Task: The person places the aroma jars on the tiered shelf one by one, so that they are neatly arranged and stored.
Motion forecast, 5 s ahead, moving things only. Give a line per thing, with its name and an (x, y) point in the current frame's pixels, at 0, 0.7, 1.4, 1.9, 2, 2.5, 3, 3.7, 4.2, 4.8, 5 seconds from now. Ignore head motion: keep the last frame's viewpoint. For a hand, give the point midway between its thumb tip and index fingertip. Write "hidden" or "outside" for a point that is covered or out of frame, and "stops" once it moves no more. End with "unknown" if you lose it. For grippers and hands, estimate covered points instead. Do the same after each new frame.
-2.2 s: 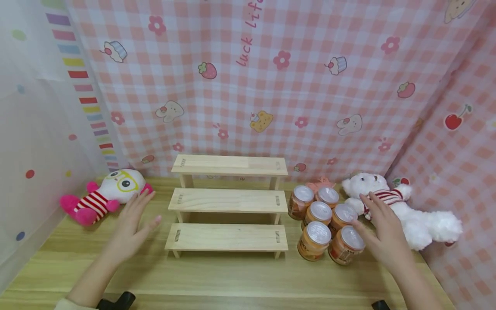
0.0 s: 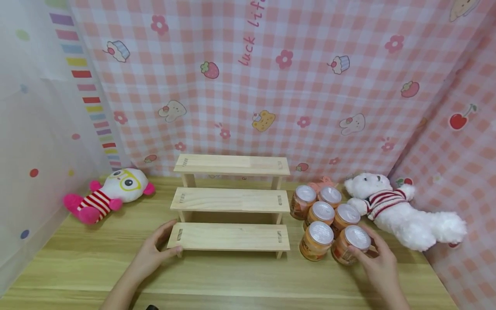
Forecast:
orange aroma jar with silver lid: (351, 245) (359, 229) (346, 207) (316, 191) (309, 187) (269, 173) (242, 160) (218, 151) (214, 150) stops
right hand: (350, 233) (358, 217) (346, 195) (315, 178) (307, 174) (267, 160) (240, 147) (214, 136) stops

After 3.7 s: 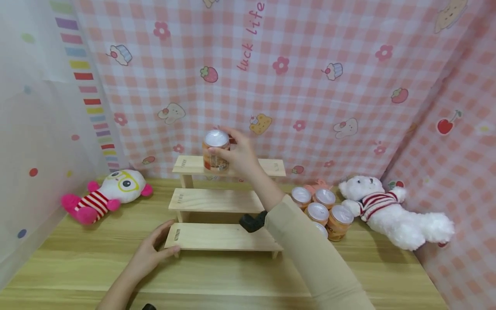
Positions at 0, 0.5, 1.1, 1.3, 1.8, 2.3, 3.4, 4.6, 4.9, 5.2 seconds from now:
right hand: (213, 138) (210, 136) (210, 136) (210, 136) (222, 144) (241, 165) (285, 207) (310, 229) (311, 231) (310, 232)

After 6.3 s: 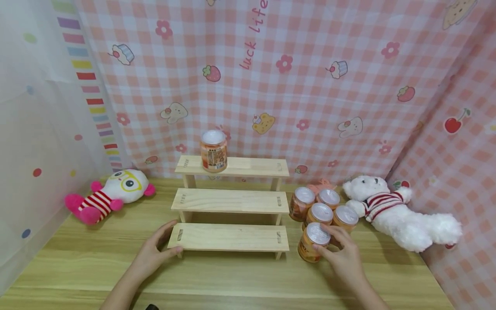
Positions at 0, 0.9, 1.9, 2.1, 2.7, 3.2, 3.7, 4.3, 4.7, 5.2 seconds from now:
orange aroma jar with silver lid: (314, 242) (315, 227) (288, 186) (281, 177) (261, 157) (256, 153) stops
right hand: (313, 232) (314, 219) (289, 175) (282, 166) (261, 146) (255, 142) (253, 141) (255, 140) (264, 147) (280, 169)

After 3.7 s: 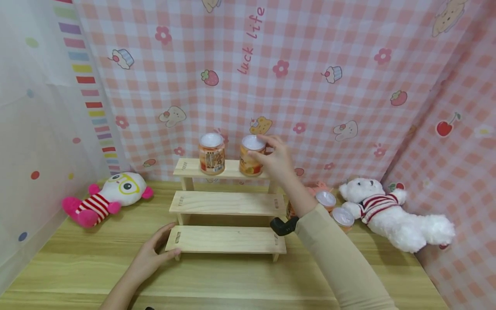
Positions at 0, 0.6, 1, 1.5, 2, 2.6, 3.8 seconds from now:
right hand: (251, 144) (252, 143) (261, 150) (277, 171) (296, 188) (325, 204) (338, 214)

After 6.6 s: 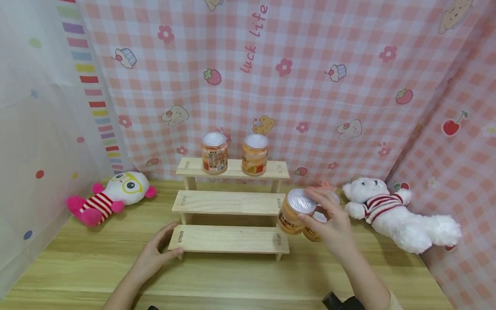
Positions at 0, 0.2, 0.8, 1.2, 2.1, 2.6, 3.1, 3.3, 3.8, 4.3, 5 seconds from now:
orange aroma jar with silver lid: (296, 212) (280, 209) (239, 199) (219, 192) (214, 190) stops
right hand: (298, 201) (283, 198) (240, 188) (220, 182) (214, 178) (214, 177) (230, 185) (241, 190) (273, 201) (306, 207) (319, 212)

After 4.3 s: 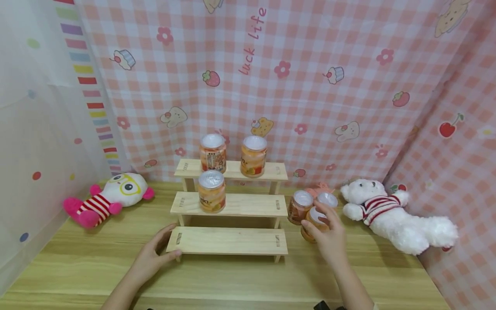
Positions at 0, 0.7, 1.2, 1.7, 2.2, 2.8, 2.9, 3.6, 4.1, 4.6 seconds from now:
orange aroma jar with silver lid: (315, 225) (315, 225) (316, 224) (316, 225) (317, 227) (317, 221) (314, 219) (287, 203) (267, 195) (255, 193)
right hand: (304, 209) (317, 213) (316, 214) (315, 213) (317, 214) (317, 210) (315, 208) (288, 191) (268, 183) (255, 181)

